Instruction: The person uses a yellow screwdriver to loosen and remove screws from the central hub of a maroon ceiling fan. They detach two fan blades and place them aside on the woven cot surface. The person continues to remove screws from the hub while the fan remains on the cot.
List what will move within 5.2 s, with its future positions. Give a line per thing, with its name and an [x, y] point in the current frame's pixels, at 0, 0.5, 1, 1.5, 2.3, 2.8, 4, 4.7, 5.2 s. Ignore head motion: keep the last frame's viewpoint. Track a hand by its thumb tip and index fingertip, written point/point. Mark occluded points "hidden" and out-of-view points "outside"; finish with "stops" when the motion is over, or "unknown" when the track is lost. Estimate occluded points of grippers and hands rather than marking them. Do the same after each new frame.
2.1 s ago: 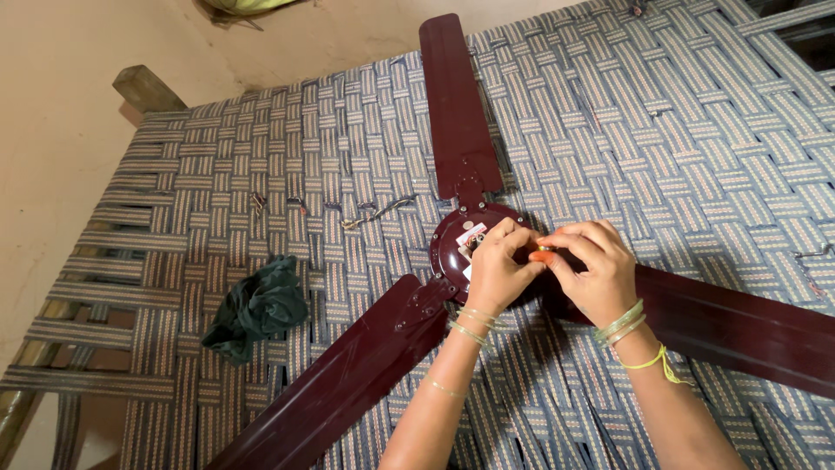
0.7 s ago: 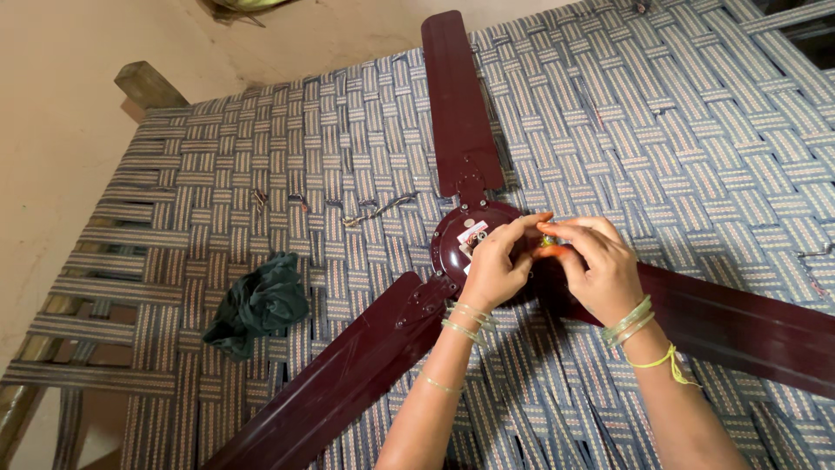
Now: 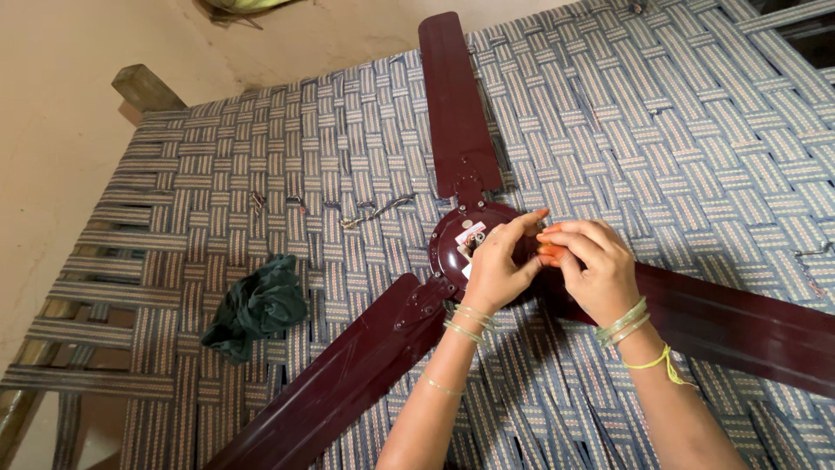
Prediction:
yellow screwdriver: [543, 244] [542, 246] [513, 225] [387, 225] [399, 275] stops
maroon fan blade: [731, 325] [731, 325] [731, 325] [731, 325] [731, 325] [731, 325] [731, 325] [693, 313] [692, 220]
left hand: [542, 258]/[542, 210] [541, 260]/[544, 217] [523, 227]/[515, 209] [376, 211]/[397, 201] [398, 277]/[414, 270] [395, 278]/[412, 271] [392, 277]/[404, 269] [396, 275]/[409, 267] [388, 274]/[402, 262]
right hand: [561, 244]/[547, 235] [552, 248]/[544, 236] [573, 233]/[564, 223] [542, 252]/[538, 252] [543, 248]/[540, 253] [538, 251]/[540, 256] [821, 246]/[824, 231] [650, 345]/[655, 271] [639, 205]/[698, 161]

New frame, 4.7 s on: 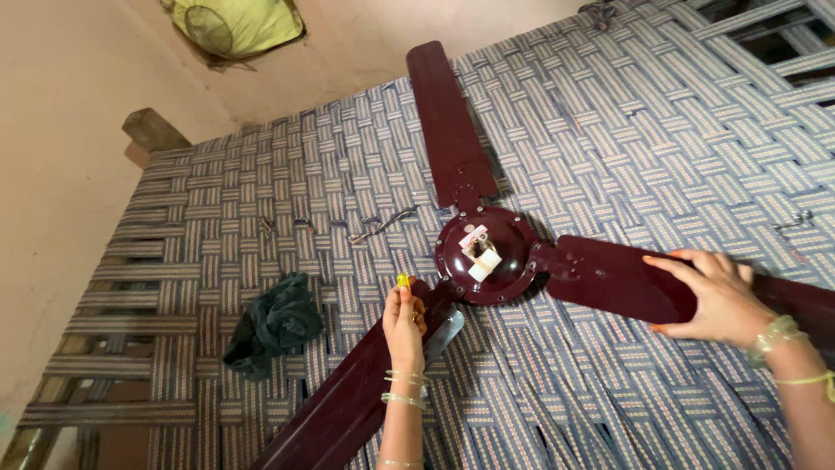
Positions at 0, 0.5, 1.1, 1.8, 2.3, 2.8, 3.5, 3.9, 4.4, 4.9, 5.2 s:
yellow screwdriver: [404, 285] [401, 286] [411, 281] [419, 275] [420, 275] [408, 277] [423, 269] [456, 267] [447, 263] stops
maroon fan blade: [691, 292] [677, 210] [574, 228] stops
left hand: [403, 288]/[415, 280] [396, 287]/[408, 275] [410, 282]/[408, 268] [421, 279]/[414, 263] [423, 283]/[417, 262] [398, 275]/[398, 264] [427, 280]/[421, 260] [456, 277]/[450, 259] [448, 280]/[443, 258] [446, 277]/[445, 268] [448, 277]/[442, 270]
right hand: [656, 335]/[652, 263] [629, 202]/[679, 157] [512, 268]/[516, 247] [504, 287]/[500, 266] [500, 289]/[497, 264] [504, 286]/[499, 261] [500, 288]/[496, 267] [457, 278]/[458, 264] [448, 257]/[444, 252] [443, 262]/[432, 255] [440, 257]/[432, 250]

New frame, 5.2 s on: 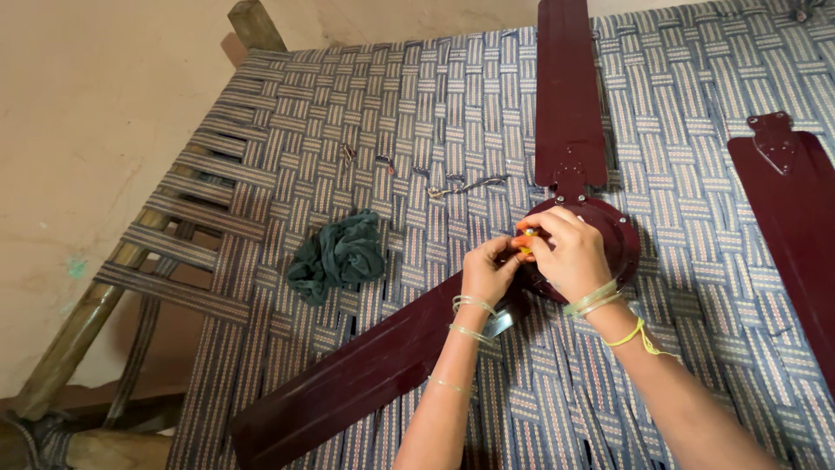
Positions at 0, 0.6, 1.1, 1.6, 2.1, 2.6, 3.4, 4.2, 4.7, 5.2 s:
right hand: [532, 235]/[525, 225] [539, 239]/[514, 232] [538, 234]/[523, 229] [529, 244]/[522, 234] [543, 235]/[529, 229] [521, 250]/[514, 235] [530, 246]/[518, 236] stops

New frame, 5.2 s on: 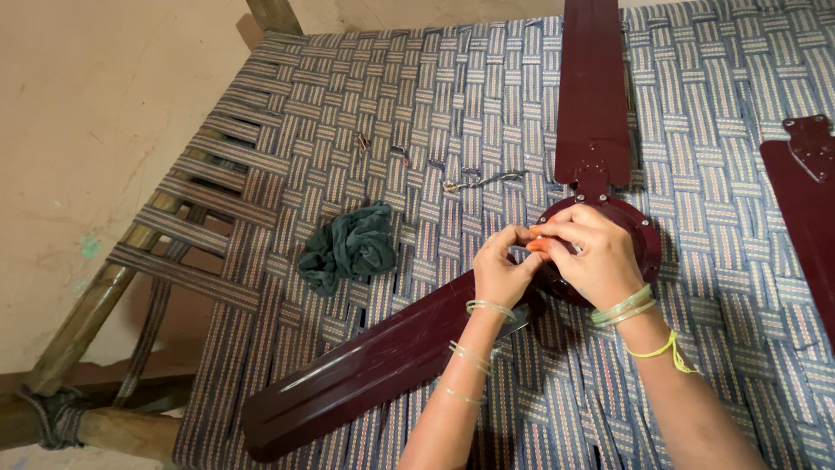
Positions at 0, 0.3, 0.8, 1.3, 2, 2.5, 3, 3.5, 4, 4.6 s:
yellow screwdriver: [538, 242] [544, 243] [541, 241] [540, 241] [543, 240] [542, 240] [542, 242] [546, 239] [723, 200] hidden
left hand: [545, 252]/[531, 240] [543, 249]/[540, 234] [546, 253]/[529, 240] [541, 252]/[539, 234] [543, 256]/[536, 229] [541, 254]/[532, 229] [541, 258]/[525, 241] [554, 267]/[531, 232] [523, 252]/[529, 243] [584, 278]/[596, 287]
right hand: [547, 241]/[542, 228] [563, 233]/[544, 225] [546, 244]/[545, 230] [549, 241]/[543, 227] [550, 242]/[541, 232] [545, 239]/[532, 228] [549, 247]/[533, 236] [550, 241]/[540, 228] [798, 171]/[801, 165] [605, 292]/[601, 277]

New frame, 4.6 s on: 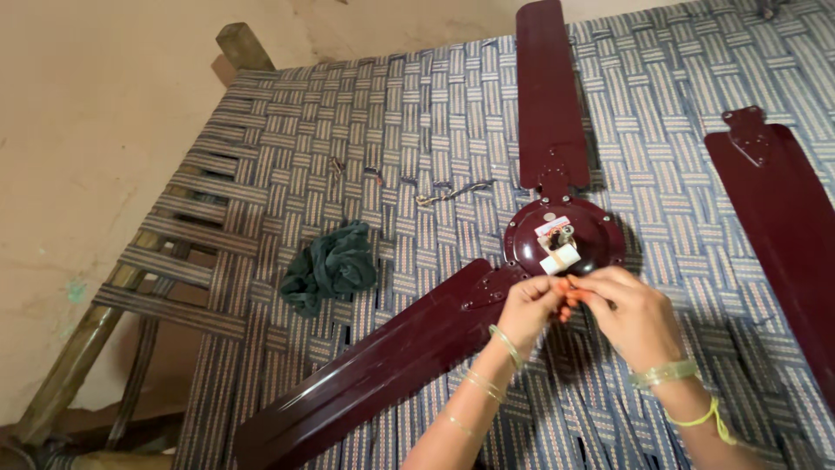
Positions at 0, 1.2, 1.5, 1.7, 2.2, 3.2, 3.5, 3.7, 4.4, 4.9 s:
maroon fan blade: [369, 371] [429, 314] [432, 310] [473, 312] [708, 269] [779, 288] [760, 273] stops
maroon ceiling fan hub: [564, 245] [564, 245] [564, 245] [564, 245] [564, 245] [575, 246] [566, 241] [560, 246] [546, 284] [473, 317]
left hand: [562, 282]/[574, 290] [502, 341]/[476, 244] [509, 320]/[482, 226] [556, 326]/[523, 190] outside [587, 261]/[541, 231] [569, 242]/[511, 207] [513, 210]/[512, 210] [496, 264]/[493, 250] [439, 272]/[445, 262]
right hand: [580, 294]/[575, 280] outside outside [685, 370]/[678, 347] [671, 448]/[642, 381] outside [806, 356]/[798, 340] [673, 302]/[658, 286] [592, 280]/[611, 301] [533, 331]/[544, 337]

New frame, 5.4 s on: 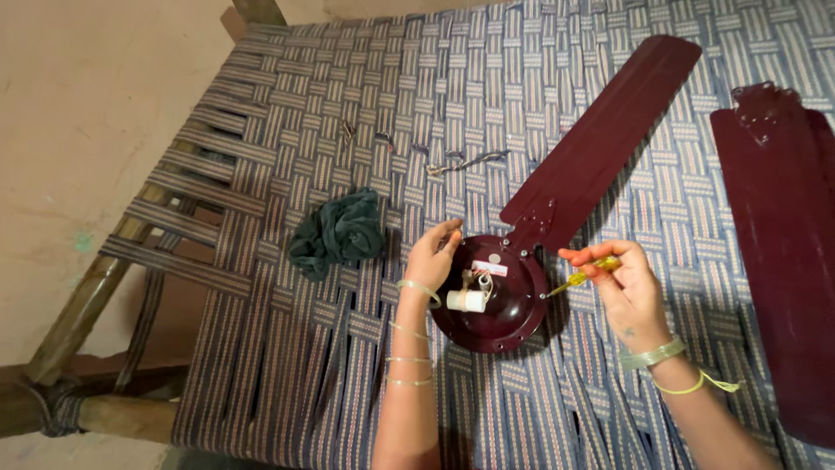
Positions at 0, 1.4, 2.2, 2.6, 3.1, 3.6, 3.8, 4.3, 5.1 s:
yellow screwdriver: [584, 273] [567, 286] [557, 286] [560, 290] [556, 285] [557, 284] [556, 288] [554, 287] [517, 266]
left hand: [459, 234]/[459, 222] [560, 288]/[580, 267] [570, 298]/[550, 279] [558, 294]/[559, 274] [553, 290]/[557, 275] [546, 291]/[564, 267] [557, 297]/[558, 273] [559, 300]/[553, 272] [505, 248]/[502, 223]
right hand: [590, 267]/[597, 253] [562, 292]/[565, 279] [569, 307]/[564, 276] [567, 300]/[570, 272] [565, 297]/[573, 271] [560, 296]/[574, 271] [555, 296]/[577, 270] [558, 297]/[576, 269] [552, 308]/[550, 296]

